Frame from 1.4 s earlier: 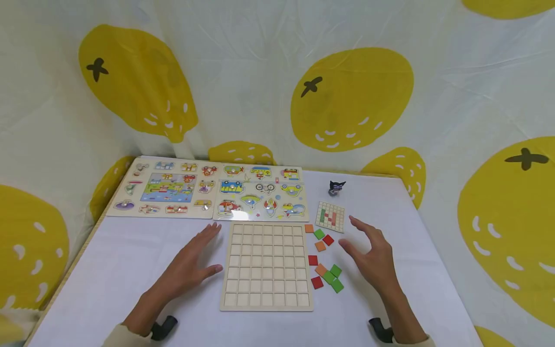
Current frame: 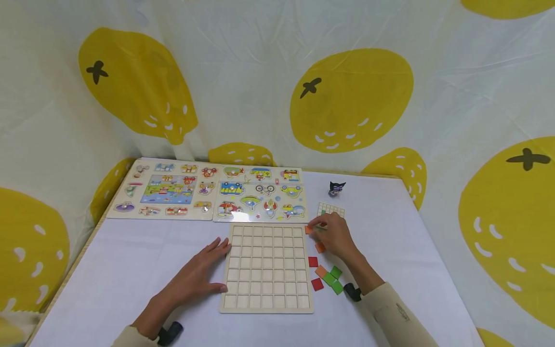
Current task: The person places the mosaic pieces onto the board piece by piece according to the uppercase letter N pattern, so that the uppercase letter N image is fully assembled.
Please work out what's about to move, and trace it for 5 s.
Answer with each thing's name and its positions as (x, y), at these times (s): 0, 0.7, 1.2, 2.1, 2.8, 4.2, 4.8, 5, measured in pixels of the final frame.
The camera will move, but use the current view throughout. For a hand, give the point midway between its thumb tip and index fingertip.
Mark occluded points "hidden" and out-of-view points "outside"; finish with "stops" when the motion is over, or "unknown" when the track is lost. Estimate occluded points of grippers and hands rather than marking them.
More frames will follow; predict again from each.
orange square mosaic tile: (309, 230) (310, 229) (296, 239) (279, 252) stops
right hand: (315, 231) (314, 230) (303, 240) (286, 253) (287, 251) (324, 248) stops

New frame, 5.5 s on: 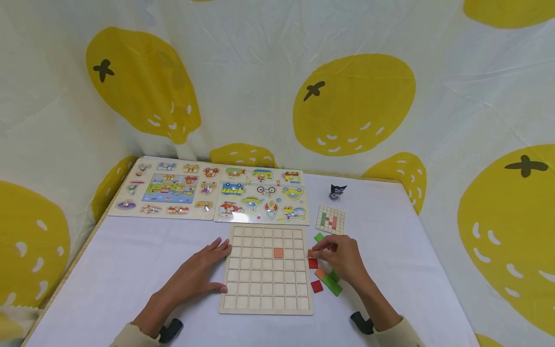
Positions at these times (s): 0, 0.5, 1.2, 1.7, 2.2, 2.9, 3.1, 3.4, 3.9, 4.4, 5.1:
orange square mosaic tile: (312, 254) (292, 262) (279, 264) stops
orange square mosaic tile: (320, 274) (320, 274) (320, 274) (320, 274) (320, 274) (320, 274) (320, 273) (320, 272) (320, 272) (299, 277) (280, 275)
right hand: (318, 255) (297, 262) (285, 264) (284, 263) (312, 251) (326, 270) (326, 274) (325, 274) (324, 272) (306, 277) (287, 275)

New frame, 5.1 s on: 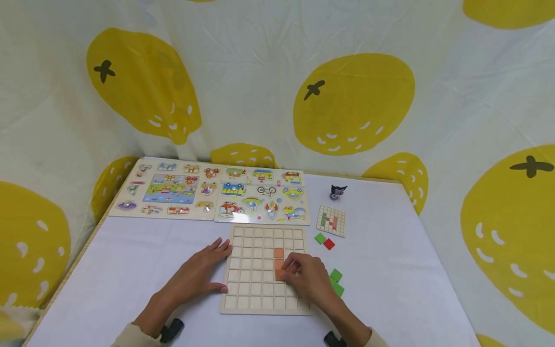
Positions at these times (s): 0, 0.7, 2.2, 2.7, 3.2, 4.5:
red square mosaic tile: hidden hidden (314, 267) (313, 271) (293, 286) (280, 289)
right hand: (288, 275) (286, 277) (319, 269) (318, 272) (302, 286) (290, 287)

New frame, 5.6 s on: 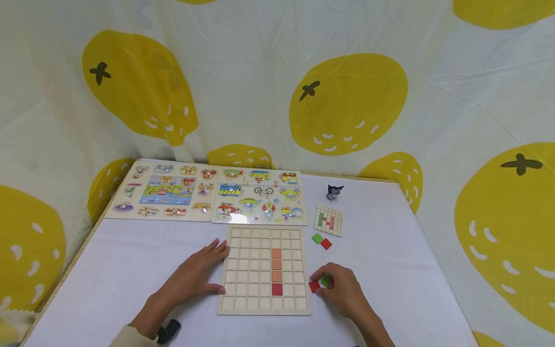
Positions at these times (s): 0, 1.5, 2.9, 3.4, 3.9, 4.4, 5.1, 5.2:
red square mosaic tile: (315, 285) (278, 277) (265, 276) stops
red square mosaic tile: (326, 244) (326, 244) (326, 244) (326, 243) (326, 243) (327, 247) (294, 258) (287, 260)
right hand: (319, 288) (286, 278) (289, 258) (326, 245) (332, 245) (335, 247) (301, 258) (294, 259)

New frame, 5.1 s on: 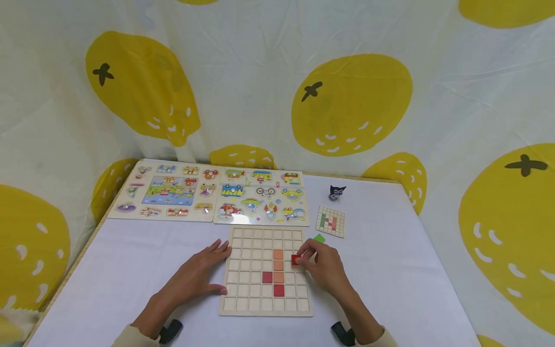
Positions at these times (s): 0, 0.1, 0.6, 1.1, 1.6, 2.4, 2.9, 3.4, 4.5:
red square mosaic tile: (296, 259) (289, 261) (263, 265) (257, 265) stops
green square mosaic tile: (319, 238) (319, 238) (319, 238) (319, 238) (319, 238) (319, 239) (320, 240) (316, 246) (261, 255)
right hand: (303, 260) (296, 260) (269, 264) (262, 264) (270, 260) (322, 240) (324, 244) (321, 247) (268, 255)

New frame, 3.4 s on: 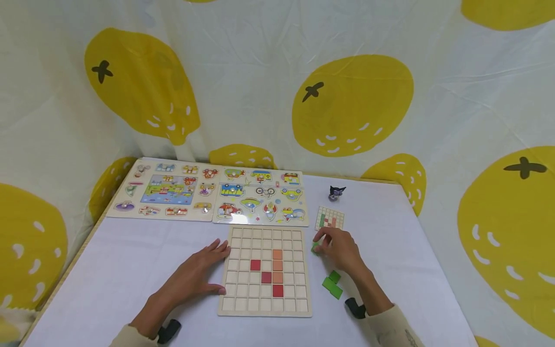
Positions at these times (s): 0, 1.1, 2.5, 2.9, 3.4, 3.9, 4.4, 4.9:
green square mosaic tile: (316, 247) (261, 255) (245, 256) stops
right hand: (321, 247) (267, 255) (250, 254) (251, 254) (252, 255) (280, 260) (315, 269) (330, 279)

